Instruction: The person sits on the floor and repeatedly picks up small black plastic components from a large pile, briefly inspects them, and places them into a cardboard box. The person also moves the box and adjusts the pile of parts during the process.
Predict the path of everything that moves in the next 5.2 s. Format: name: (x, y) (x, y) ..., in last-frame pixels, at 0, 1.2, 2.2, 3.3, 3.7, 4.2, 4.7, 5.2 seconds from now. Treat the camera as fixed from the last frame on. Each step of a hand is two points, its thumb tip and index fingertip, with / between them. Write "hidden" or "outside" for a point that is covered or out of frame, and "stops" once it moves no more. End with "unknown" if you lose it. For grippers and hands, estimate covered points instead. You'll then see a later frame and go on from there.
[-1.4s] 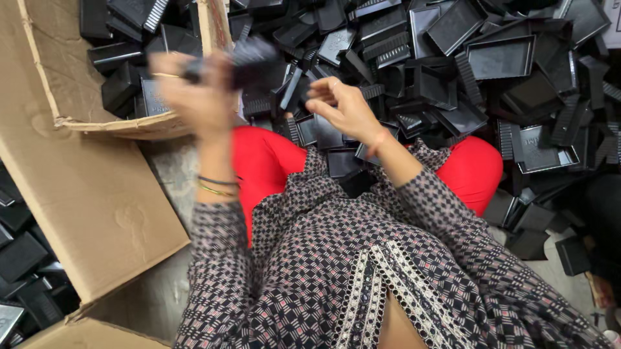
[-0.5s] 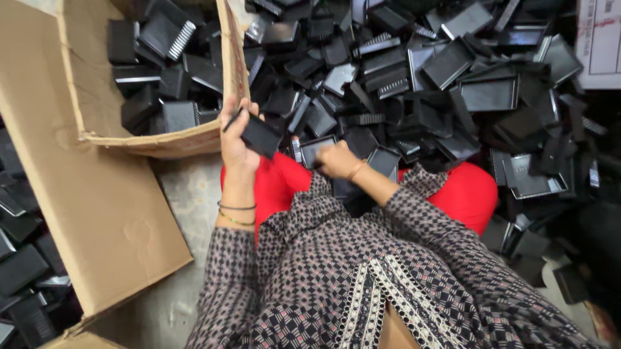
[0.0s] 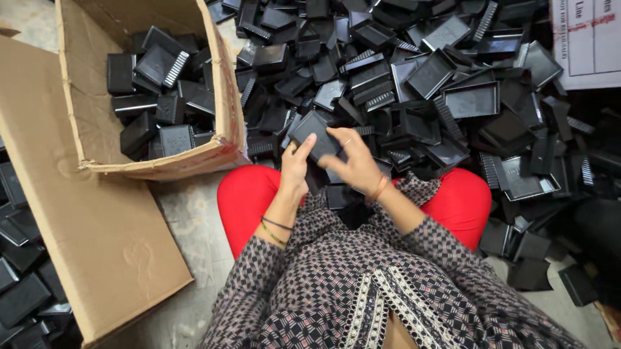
black plastic tray: (314, 136) (133, 152) (133, 152) (133, 152) (133, 152) (133, 152) hidden hidden
black plastic case half: hidden (350, 111) (329, 186) (319, 139) (319, 160) (171, 73) (171, 73) hidden
black plastic case half: hidden hidden (347, 143) (337, 161) hidden hidden hidden hidden
black plastic case half: hidden hidden hidden hidden hidden (374, 105) (310, 177) (335, 151)
left hand: (313, 141)/(317, 136) (193, 79)/(146, 73) (316, 146)/(335, 156) (331, 135)/(316, 116) (324, 156)/(310, 148) (251, 113)/(210, 92) (308, 160)/(308, 147) (318, 135)/(336, 135)
right hand: (328, 156)/(333, 130) (359, 128)/(354, 123) (362, 144)/(360, 134) (333, 167)/(336, 143) (343, 168)/(341, 158) (380, 99)/(375, 98) (348, 98)/(352, 95) (352, 180)/(353, 152)

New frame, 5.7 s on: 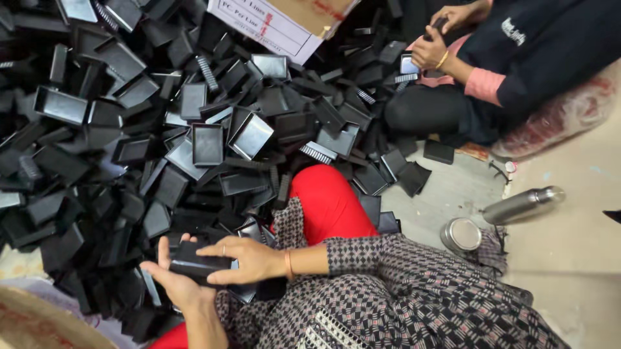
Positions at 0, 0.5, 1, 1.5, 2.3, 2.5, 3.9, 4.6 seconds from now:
black plastic case half: (199, 262) (201, 267) (182, 277) (190, 277) (199, 272) (206, 280) (223, 223) outside
left hand: (144, 268)/(171, 237) (148, 274)/(180, 246) (129, 286)/(162, 263) (132, 292)/(167, 254) (157, 274)/(175, 265) (181, 280)/(174, 293) (245, 228)/(198, 214) outside
right hand: (216, 281)/(200, 252) (221, 293)/(202, 263) (219, 292)/(200, 267) (210, 295)/(190, 265) (217, 287)/(205, 267) (214, 284)/(207, 271) (210, 228)/(202, 218) (424, 237)/(400, 246)

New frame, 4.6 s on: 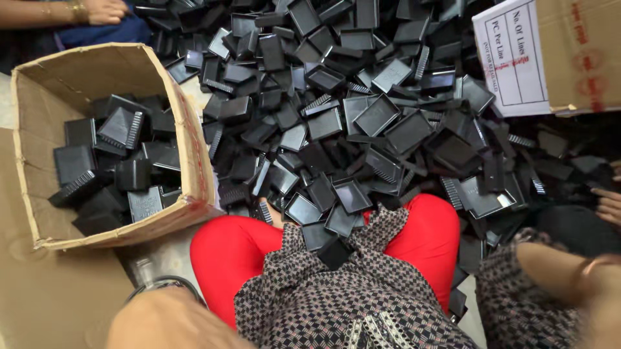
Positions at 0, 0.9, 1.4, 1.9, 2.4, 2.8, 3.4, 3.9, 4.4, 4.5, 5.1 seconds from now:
black plastic case half: hidden (301, 200) (314, 203) (289, 188) (318, 176) (294, 186) (90, 157) (90, 157) (90, 157) (90, 157) hidden
black plastic tray: (358, 113) (362, 112) (321, 166) hidden hidden hidden hidden hidden hidden hidden hidden
black plastic case half: hidden hidden hidden hidden hidden hidden (284, 157) (262, 191) (299, 183) (296, 186) hidden
black plastic tray: (324, 123) (324, 123) (324, 123) (324, 123) (324, 123) (324, 123) (324, 123) (318, 126) (303, 184) (302, 187) hidden
left hand: (210, 343)/(240, 345) (295, 175)/(299, 178) (306, 171)/(314, 172) (272, 159)/(283, 159) (298, 156)/(311, 150) (293, 175)/(287, 152) (291, 154)/(269, 138) (233, 169)/(250, 164) (274, 161)/(294, 160) (271, 162)/(292, 166) (164, 127)/(128, 134)
right hand: outside (354, 139)/(361, 124) (335, 185)/(339, 180) (342, 123)/(357, 100) (315, 193)/(319, 168) (306, 187)/(302, 178) (309, 164)/(309, 160) (321, 143)/(321, 122) (307, 205)/(308, 174) (310, 208)/(313, 178) (320, 113)/(316, 99)

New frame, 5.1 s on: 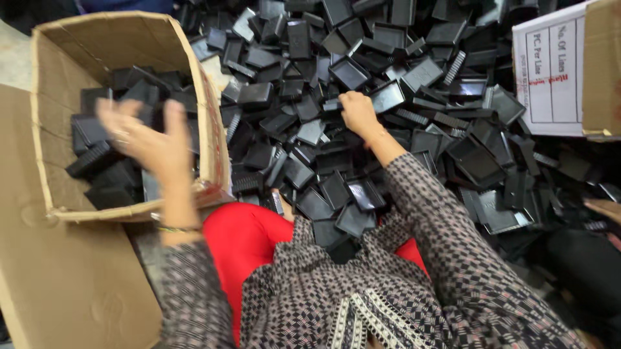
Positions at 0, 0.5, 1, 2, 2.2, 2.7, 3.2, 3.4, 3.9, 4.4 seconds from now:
black plastic case half: (335, 105) (338, 139) (310, 171) (311, 178) (313, 181) (226, 159) (107, 129) stops
ribbed black plastic case half: hidden hidden (349, 163) (318, 182) (319, 180) hidden hidden hidden hidden hidden
black plastic tray: (385, 97) (385, 97) (385, 97) (385, 97) (385, 97) (381, 96) (297, 170) (293, 178) (324, 191) (304, 188)
shiny black plastic tray: hidden (343, 65) (343, 65) (343, 65) (343, 65) (343, 65) (343, 65) (342, 64) (341, 160) (309, 185)
left hand: (185, 105)/(149, 108) (333, 147)/(321, 139) (312, 170)/(311, 161) (288, 161)/(305, 157) (292, 162)/(305, 167) (169, 100)/(128, 104) (289, 152)/(293, 142) (286, 163)/(282, 155) (329, 155)/(337, 156) (276, 155)/(302, 158)
right hand: (339, 106)/(337, 91) (341, 149)/(352, 143) (353, 182)/(358, 164) (315, 205)/(321, 174) (318, 209)/(328, 188) (364, 114)/(369, 111) (314, 126)/(318, 120) (317, 84)/(319, 67) (342, 184)/(359, 155) (317, 214)/(327, 182)

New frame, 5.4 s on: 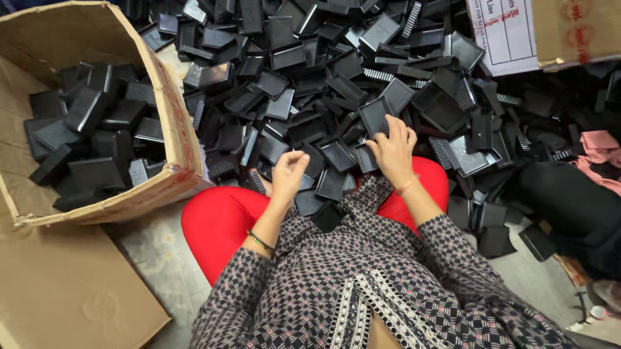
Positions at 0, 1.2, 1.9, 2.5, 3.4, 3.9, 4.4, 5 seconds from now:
black plastic tray: (376, 116) (318, 137) (297, 154) (303, 140) (281, 145) (282, 150) (290, 168) (178, 145)
left hand: (306, 156)/(302, 152) (311, 133)/(309, 142) (278, 133)/(289, 125) (311, 160)/(302, 147) (287, 147)/(279, 153) (276, 145)/(279, 156) (287, 142)/(280, 151) (109, 84)/(59, 89)
right hand: (369, 143)/(377, 137) (315, 157)/(327, 124) (303, 176)/(304, 150) (320, 149)/(313, 145) (301, 166)/(297, 150) (300, 171)/(298, 152) (305, 169)/(300, 157) (337, 102)/(343, 84)

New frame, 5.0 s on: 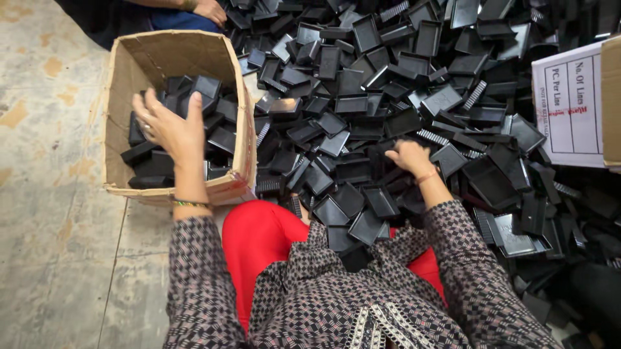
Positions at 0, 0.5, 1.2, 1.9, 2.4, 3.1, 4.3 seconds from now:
black plastic tray: (243, 159) (154, 114) (154, 114) (154, 114) (154, 114) (154, 114) hidden
black plastic case half: (388, 155) (331, 200) hidden hidden hidden hidden hidden
black plastic case half: hidden hidden (346, 183) (320, 193) (352, 213) (336, 201) hidden
black plastic tray: hidden hidden hidden (327, 148) (365, 192) (343, 196) hidden
left hand: (207, 97)/(171, 94) (327, 179)/(323, 168) (326, 179)/(348, 196) (314, 189)/(323, 170) (359, 184)/(361, 185) (307, 168)/(335, 166) (204, 115)/(158, 108)
right hand: (386, 152)/(395, 138) (337, 198)/(336, 191) (344, 190)/(342, 180) (336, 151)/(336, 138) (365, 205)/(379, 181) (346, 218)/(348, 191) (365, 159)/(365, 153)

